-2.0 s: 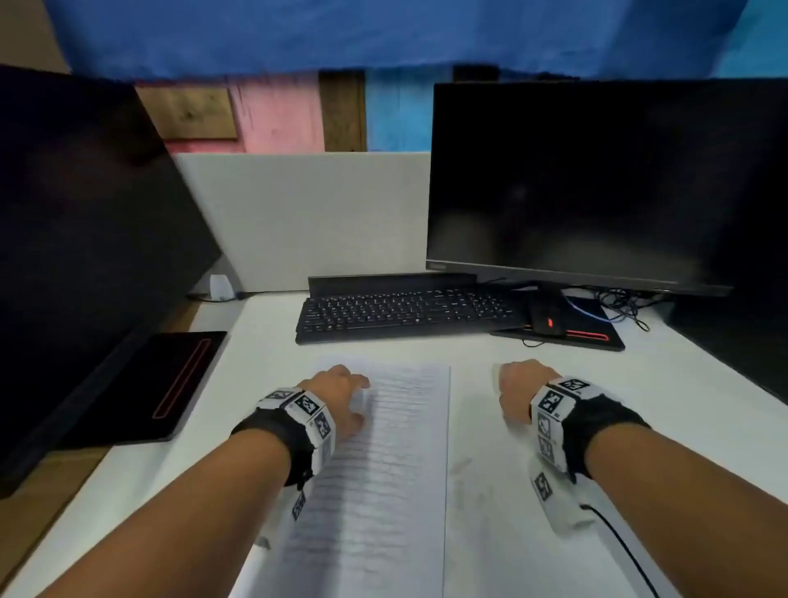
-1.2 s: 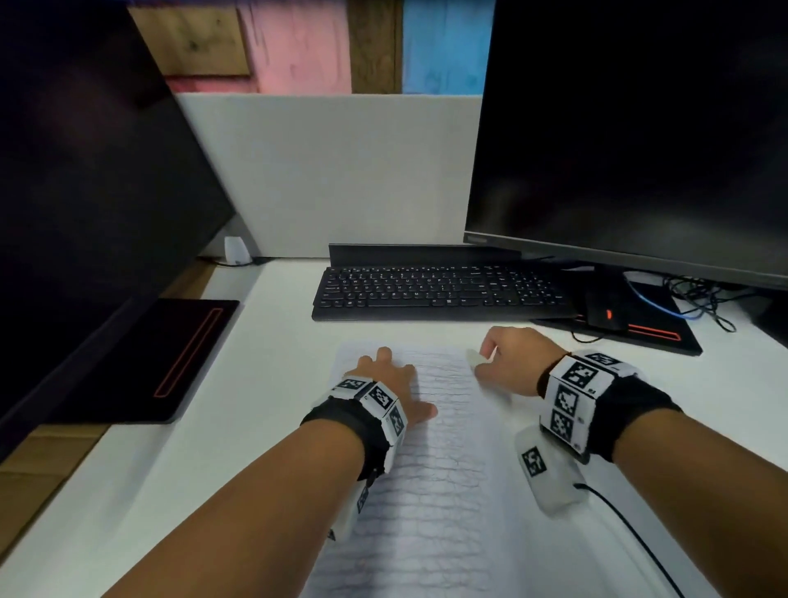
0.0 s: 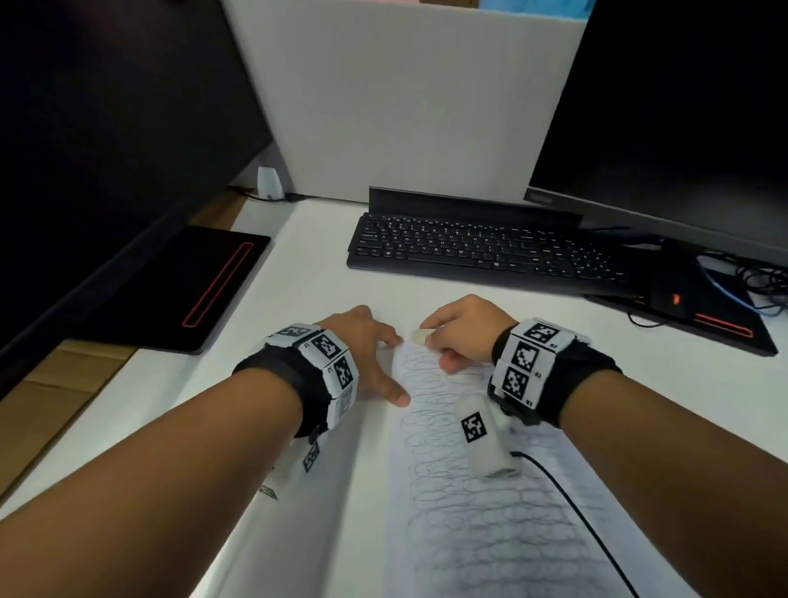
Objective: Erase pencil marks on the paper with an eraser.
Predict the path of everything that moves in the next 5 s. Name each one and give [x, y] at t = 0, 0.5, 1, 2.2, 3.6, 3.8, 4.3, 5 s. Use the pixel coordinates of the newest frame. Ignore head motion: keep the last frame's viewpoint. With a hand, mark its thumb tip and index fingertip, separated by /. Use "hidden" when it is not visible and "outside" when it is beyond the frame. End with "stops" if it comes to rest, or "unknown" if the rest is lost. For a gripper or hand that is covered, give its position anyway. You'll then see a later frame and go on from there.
left hand: [408, 402]/[399, 341] [406, 399]/[398, 336] [404, 398]/[397, 336] [405, 396]/[396, 335] [406, 391]/[412, 330] stops
right hand: [431, 340]/[418, 334] [413, 335]/[409, 339] [412, 335]/[414, 338] [419, 334]/[423, 337] stops

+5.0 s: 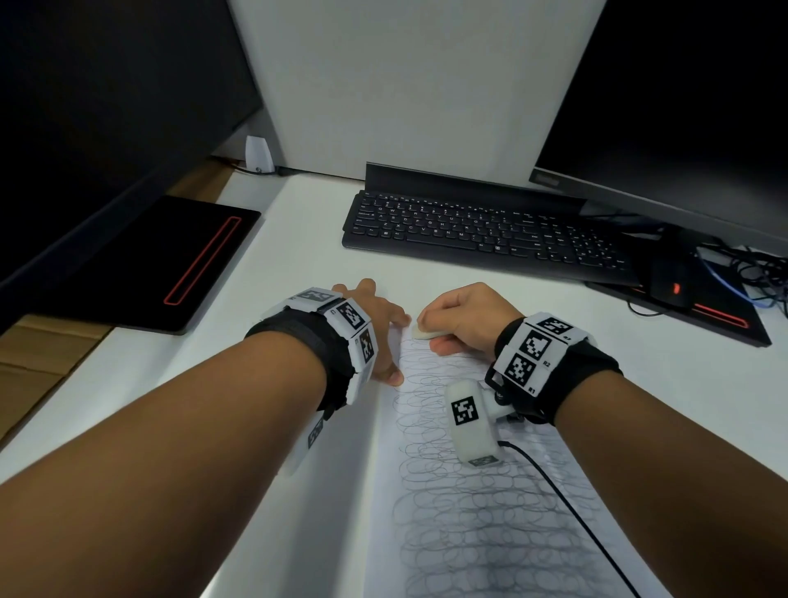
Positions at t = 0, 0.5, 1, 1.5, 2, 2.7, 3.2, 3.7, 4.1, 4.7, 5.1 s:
small white eraser: [427, 332] [432, 329] [436, 323] [433, 329] [433, 325] [439, 322] [442, 322] [441, 331] [443, 324] [443, 331] [443, 337]
left hand: [404, 376]/[409, 314] [403, 377]/[408, 315] [420, 363]/[412, 298] [423, 374]/[415, 306] [423, 368]/[418, 298] stops
right hand: [421, 323]/[419, 324] [426, 320]/[425, 321] [437, 320]/[433, 321] [429, 325]/[430, 324] [431, 322]/[429, 323] [436, 321]/[434, 321] [439, 320]/[438, 319] [438, 328]/[435, 326] [441, 322]/[438, 320] [442, 328]/[439, 325] [442, 332]/[439, 330]

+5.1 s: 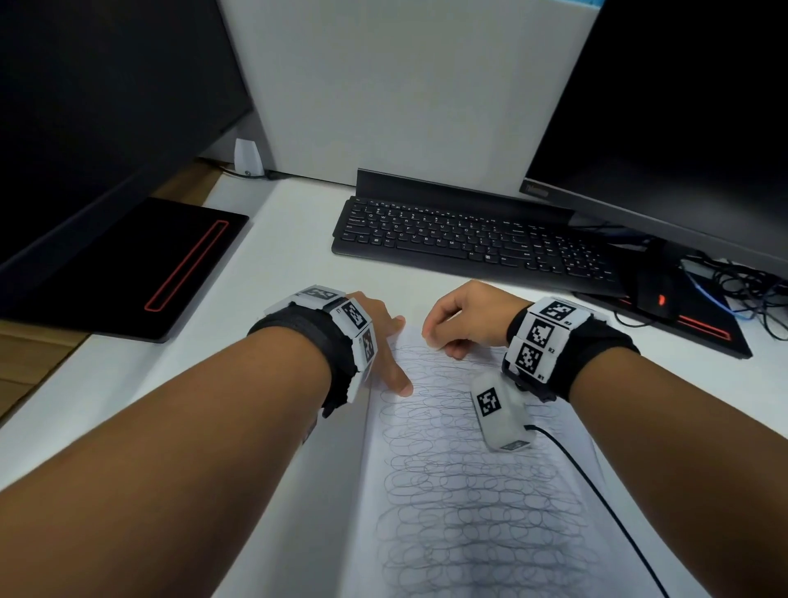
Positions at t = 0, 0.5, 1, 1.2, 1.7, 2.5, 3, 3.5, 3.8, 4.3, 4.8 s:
small white eraser: [432, 346] [436, 334] [437, 331] [442, 333] [440, 333] [440, 342] [444, 343] [446, 334] stops
left hand: [415, 376]/[403, 307] [440, 391]/[427, 333] [434, 398]/[427, 327] stops
right hand: [431, 341]/[428, 339] [438, 329]/[436, 330] [442, 334]/[439, 332] [442, 331]/[441, 330] [440, 335]/[438, 331] [440, 340]/[436, 335] [443, 339]/[440, 334] [446, 334]/[444, 329] stops

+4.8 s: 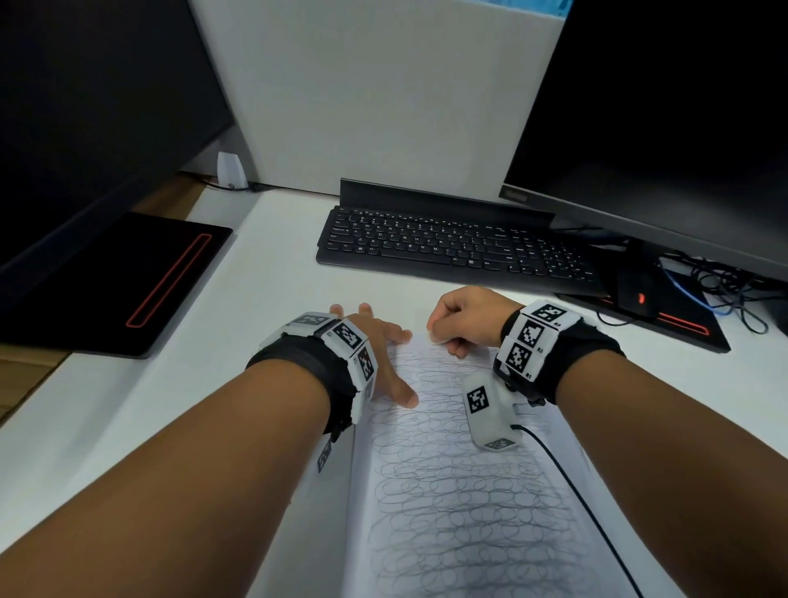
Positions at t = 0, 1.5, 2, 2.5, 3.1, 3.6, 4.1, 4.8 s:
small white eraser: [436, 340] [442, 348] [447, 347] [449, 340] [454, 340] [455, 342] [458, 342] [464, 342]
left hand: [416, 403]/[409, 334] [415, 403]/[408, 333] [415, 401]/[409, 333] [416, 401]/[411, 333] [444, 411]/[436, 336] stops
right hand: [436, 340]/[434, 336] [440, 344]/[436, 340] [443, 345]/[440, 340] [449, 339]/[447, 336] [449, 336]/[451, 334] [452, 339]/[453, 337] [456, 340]/[456, 339] [463, 341]/[463, 340]

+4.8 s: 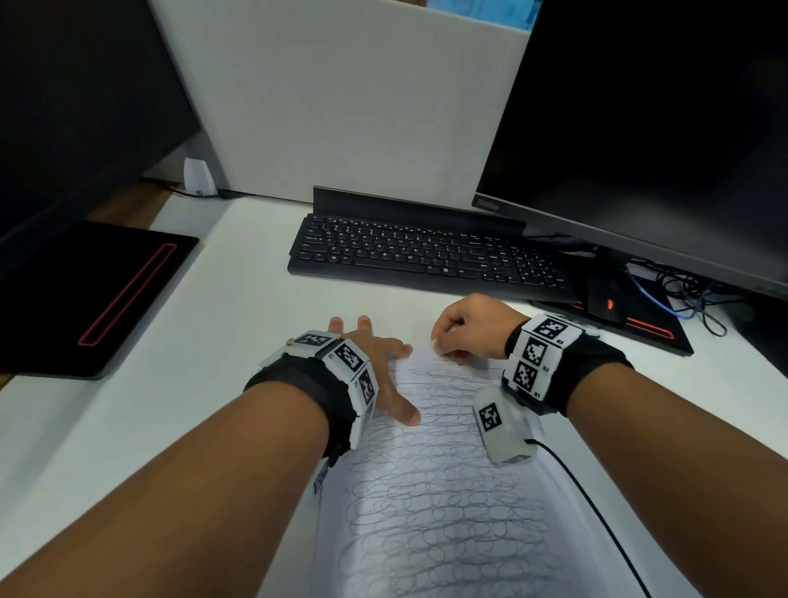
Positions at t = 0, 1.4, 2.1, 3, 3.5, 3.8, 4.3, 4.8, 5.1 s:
small white eraser: [438, 351] [451, 358] [449, 364] [448, 370] [454, 371] [459, 364] [464, 365] [460, 371] [459, 375]
left hand: [415, 422]/[408, 345] [434, 431]/[431, 352] [430, 430]/[430, 351] [428, 429]/[428, 350] [429, 429]/[429, 351] [434, 429]/[436, 355] [447, 434]/[443, 358] [440, 430]/[443, 356] [442, 427]/[443, 357]
right hand: [437, 351]/[437, 349] [449, 356]/[453, 359] [440, 362]/[444, 360] [438, 363]/[446, 357] [444, 365]/[451, 360] [453, 361]/[459, 355] [455, 362]/[460, 357] [450, 369]/[455, 364] [452, 370]/[456, 363]

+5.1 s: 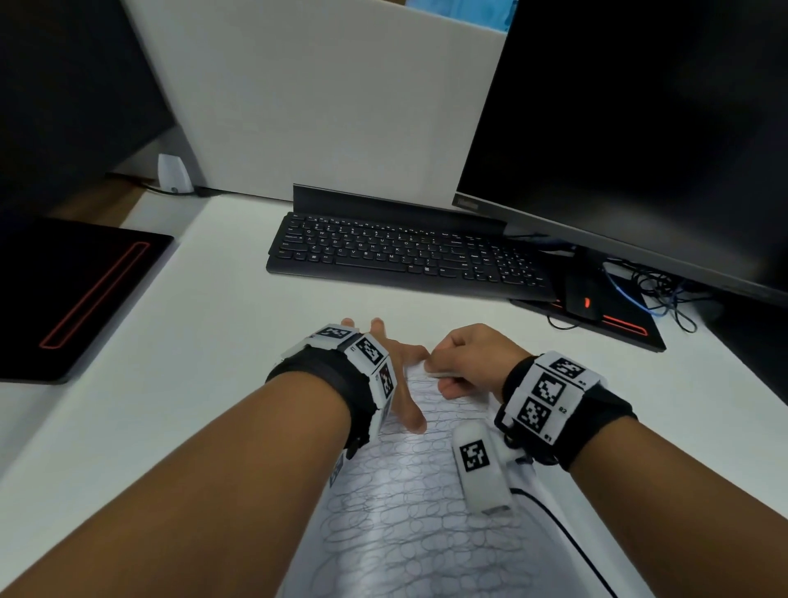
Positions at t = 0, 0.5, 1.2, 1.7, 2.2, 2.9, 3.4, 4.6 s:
small white eraser: [440, 374] [441, 367] [435, 359] [437, 353] [439, 348] [442, 362] [437, 365] [437, 368]
left hand: [422, 426]/[423, 356] [425, 436]/[429, 360] [416, 432]/[426, 349] [415, 439]/[423, 358] [415, 373]/[388, 373] [413, 416]/[420, 352] [410, 416]/[420, 351] [428, 410]/[427, 354]
right hand: [432, 369]/[436, 361] [435, 363]/[438, 360] [440, 359]/[425, 365] [442, 354]/[423, 357] [442, 348]/[429, 353] [439, 361]/[444, 366] stops

